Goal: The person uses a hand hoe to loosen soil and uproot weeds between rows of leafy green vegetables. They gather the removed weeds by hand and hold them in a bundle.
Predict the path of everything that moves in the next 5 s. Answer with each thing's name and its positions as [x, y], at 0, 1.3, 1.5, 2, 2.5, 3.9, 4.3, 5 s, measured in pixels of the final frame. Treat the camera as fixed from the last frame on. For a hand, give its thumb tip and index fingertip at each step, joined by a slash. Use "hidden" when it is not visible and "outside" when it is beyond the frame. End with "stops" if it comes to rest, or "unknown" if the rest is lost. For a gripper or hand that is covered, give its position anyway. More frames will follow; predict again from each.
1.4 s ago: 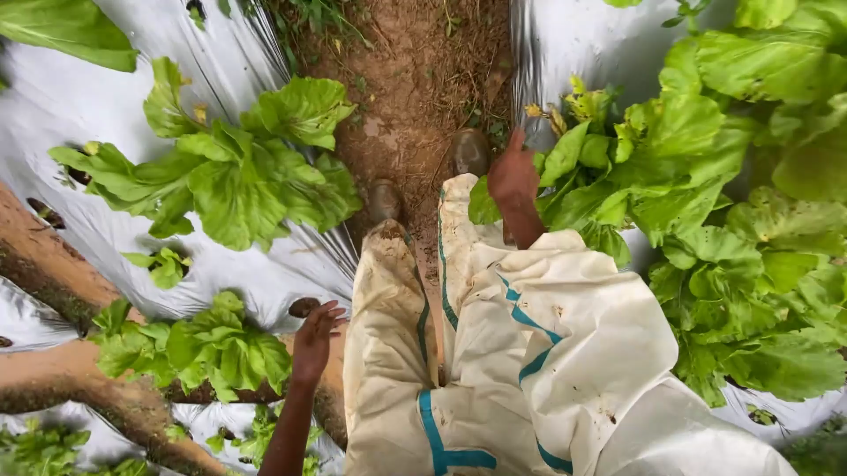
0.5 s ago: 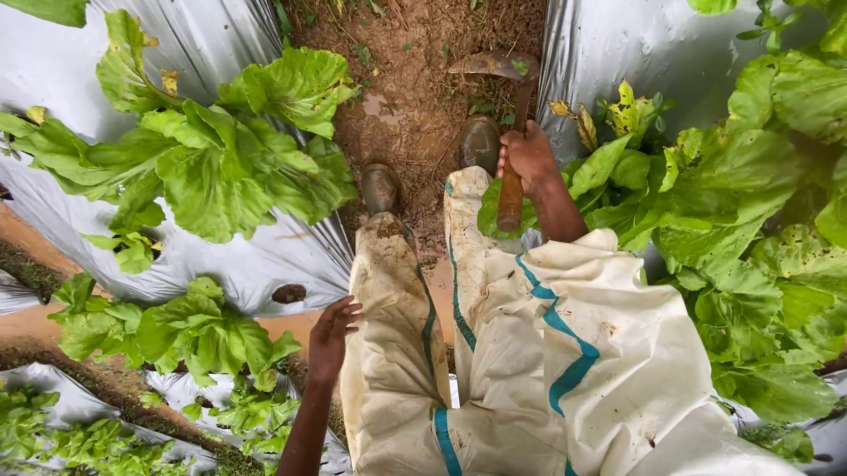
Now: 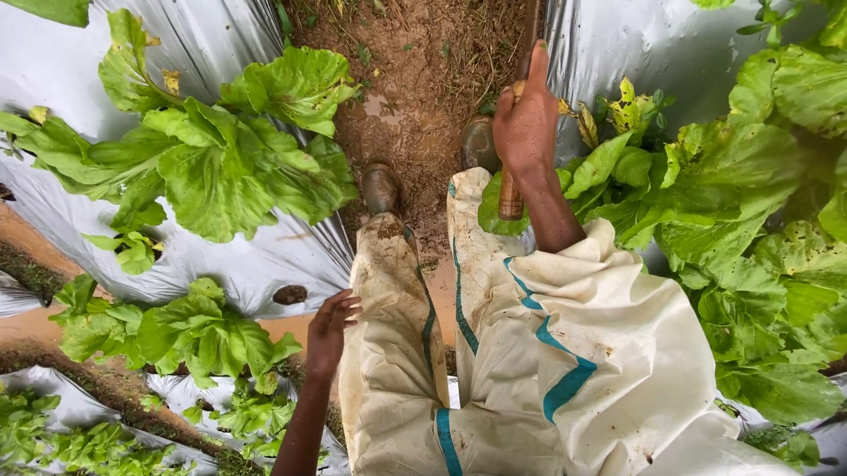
hand hoe with wooden handle: [527, 73] [548, 85] [549, 75] [531, 97] [537, 80] [527, 126] [490, 111] outside
left hand: [344, 304]/[353, 293] [480, 100]/[465, 77] [474, 94]/[478, 94] [459, 103]/[463, 108] [454, 104]/[457, 113] [396, 93]/[387, 77] [331, 122]/[336, 107] [314, 115]/[320, 100]
right hand: [512, 90]/[545, 43] [532, 129]/[555, 92] [536, 119]/[560, 78] [520, 136]/[535, 97] [520, 131]/[542, 94] [501, 159]/[524, 138] [477, 149]/[493, 126] [404, 26]/outside

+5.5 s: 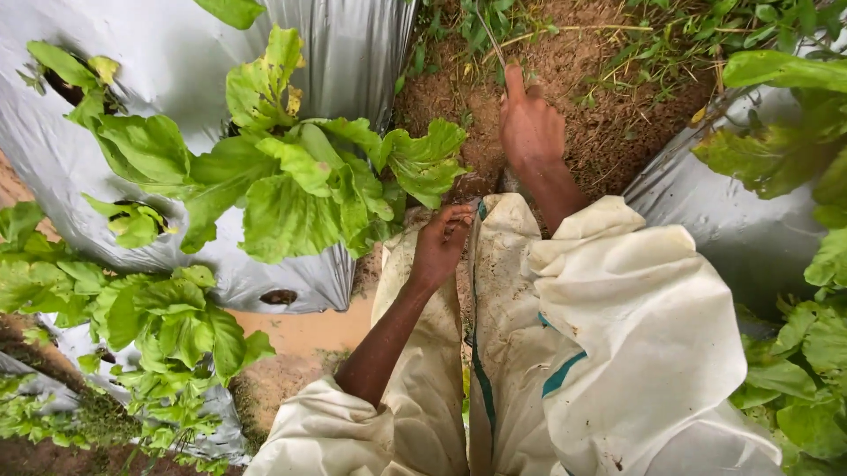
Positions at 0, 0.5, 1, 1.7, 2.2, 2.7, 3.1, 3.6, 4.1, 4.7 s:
hand hoe with wooden handle: [503, 63] [580, 73] [559, 82] [550, 55] [539, 43] [596, 84] [667, 144] [653, 119] [629, 26] [567, 68]
left hand: [465, 226]/[472, 210] [448, 208]/[456, 194] [444, 207]/[452, 195] [449, 215]/[453, 202] [452, 215]/[456, 201] [444, 211]/[450, 199] [449, 214]/[455, 201] [477, 192]/[486, 174] [489, 185]/[493, 173] [482, 196]/[488, 179]
right hand: [506, 102]/[513, 74] [584, 120]/[589, 90] [562, 122]/[566, 91] [552, 96]/[565, 69] [539, 84]/[549, 48] [590, 133]/[595, 111] [648, 177]/[656, 160] [634, 157]/[638, 149] [621, 25]/[618, 31] [565, 94]/[573, 88]

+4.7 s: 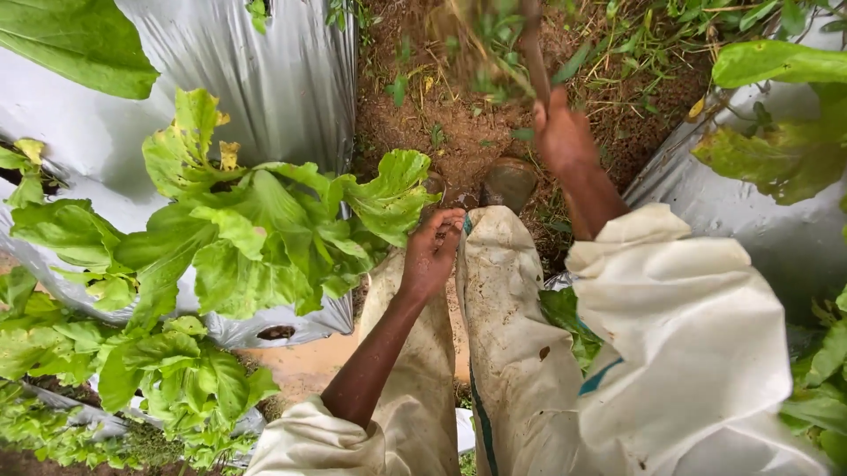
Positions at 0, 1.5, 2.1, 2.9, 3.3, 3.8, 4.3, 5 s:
hand hoe with wooden handle: [539, 77] [587, 73] [587, 78] [638, 77] [544, 73] [519, 71] [555, 70] [601, 105]
left hand: [457, 232]/[462, 213] [453, 231]/[459, 215] [455, 233]/[464, 214] [457, 237]/[462, 214] [446, 238]/[452, 220] [452, 235]/[459, 222] [449, 244]/[455, 229] [448, 255]/[457, 239]
right hand: [540, 107]/[549, 97] [581, 90]/[586, 93] [582, 99]/[596, 100] [631, 105]/[638, 103] [553, 94]/[568, 91] [525, 94]/[539, 85] [561, 102]/[575, 92] [597, 129]/[605, 132]

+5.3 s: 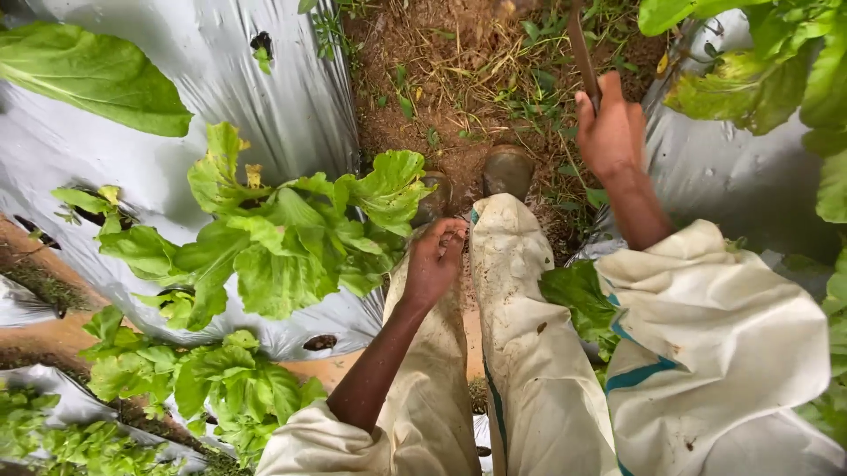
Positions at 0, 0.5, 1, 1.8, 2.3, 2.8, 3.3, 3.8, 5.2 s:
hand hoe with wooden handle: [588, 73] [546, 107] [618, 155] [628, 260] [647, 231] [653, 206] [684, 132] [672, 145] [641, 53]
bundle of green weeds: hidden hidden hidden hidden hidden [837, 80] [837, 80] [837, 80] [615, 28]
left hand: [456, 240]/[464, 226] [456, 246]/[464, 233] [453, 224]/[465, 210] [397, 254]/[408, 238] [530, 221]/[509, 195] [538, 169]/[543, 145] [610, 107]/[623, 77] [610, 66]/[661, 19] outside
right hand: [582, 95]/[595, 96] [550, 131]/[556, 126] [607, 179]/[609, 180] [610, 283]/[616, 263] [634, 249]/[632, 233] [636, 228]/[632, 213] [658, 151]/[676, 132] [637, 166]/[656, 155] [611, 84]/[621, 67]

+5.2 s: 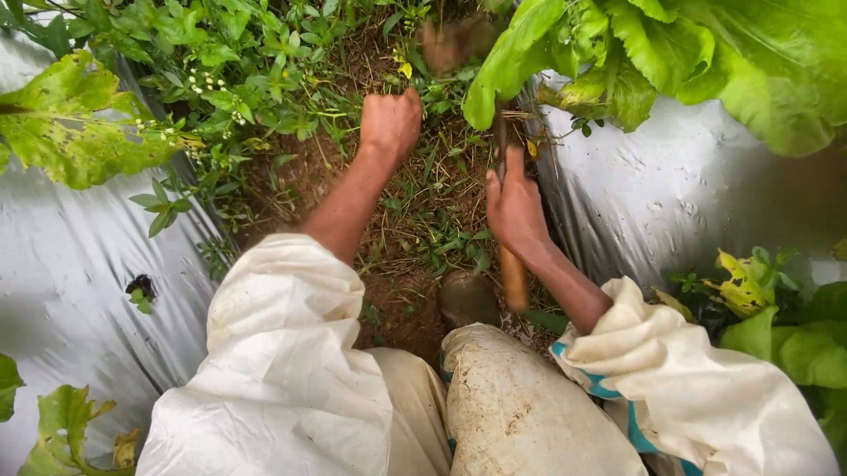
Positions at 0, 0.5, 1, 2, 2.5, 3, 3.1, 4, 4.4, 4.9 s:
hand hoe with wooden handle: [502, 139] [503, 148] [516, 180] [523, 206] [535, 204] [527, 218] [529, 215] [604, 204] [616, 188] [619, 176]
bundle of green weeds: [426, 100] [422, 116] [411, 153] [404, 188] [403, 200] [404, 211] [410, 215] [465, 201] stops
left hand: [404, 116]/[392, 106] [401, 135]/[393, 128] [395, 173]/[390, 174] [394, 204]/[386, 212] [397, 228]/[387, 234] [398, 228]/[381, 238] [397, 240]/[383, 248] [451, 149]/[415, 115] [516, 123]/[501, 71] [511, 130]/[513, 103]
right hand: [495, 174]/[494, 158] [496, 187]/[498, 170] [510, 213]/[513, 198] [518, 245]/[524, 225] [534, 249]/[534, 230] [522, 255]/[532, 233] [526, 258]/[539, 230] [581, 245]/[592, 238] [587, 228]/[604, 217] [590, 218]/[606, 207]

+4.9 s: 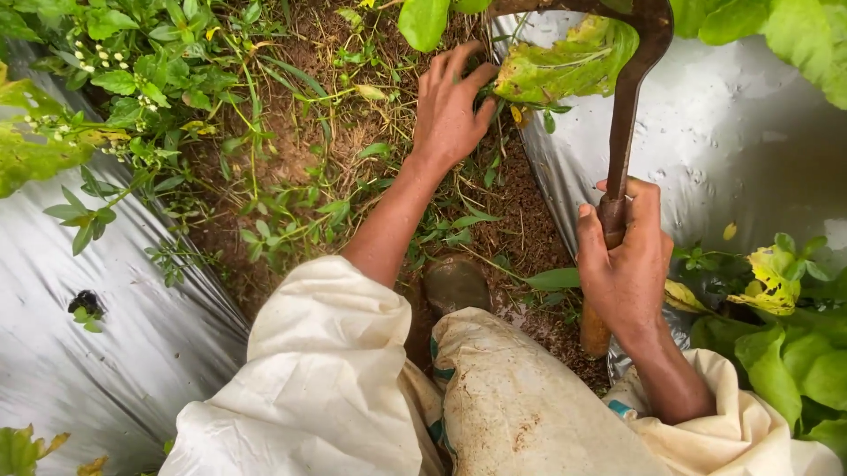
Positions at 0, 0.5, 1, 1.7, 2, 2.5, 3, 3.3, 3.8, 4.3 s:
hand hoe with wooden handle: [618, 159] [592, 157] [561, 156] [533, 144] [523, 147] [520, 145] [553, 147] [510, 169] [551, 151] [524, 166]
bundle of green weeds: [450, 201] [450, 201] [450, 201] [450, 201] [450, 201] [450, 201] [450, 201] [450, 201] [434, 186] [430, 190]
left hand: [495, 102]/[495, 70] [433, 119]/[431, 128] [426, 126]/[412, 101] [424, 126]/[417, 124] [419, 128]/[415, 124] [418, 137]/[417, 133] [423, 132]/[424, 132] [428, 135]/[429, 137] stops
right hand: [585, 209]/[603, 196] [567, 211]/[585, 196] [543, 205]/[556, 176] [528, 183]/[530, 165] [515, 215]/[520, 195] [511, 195]/[515, 172] [530, 187]/[537, 163] [506, 223]/[511, 204] [532, 198]/[536, 180] [519, 223]/[518, 205]

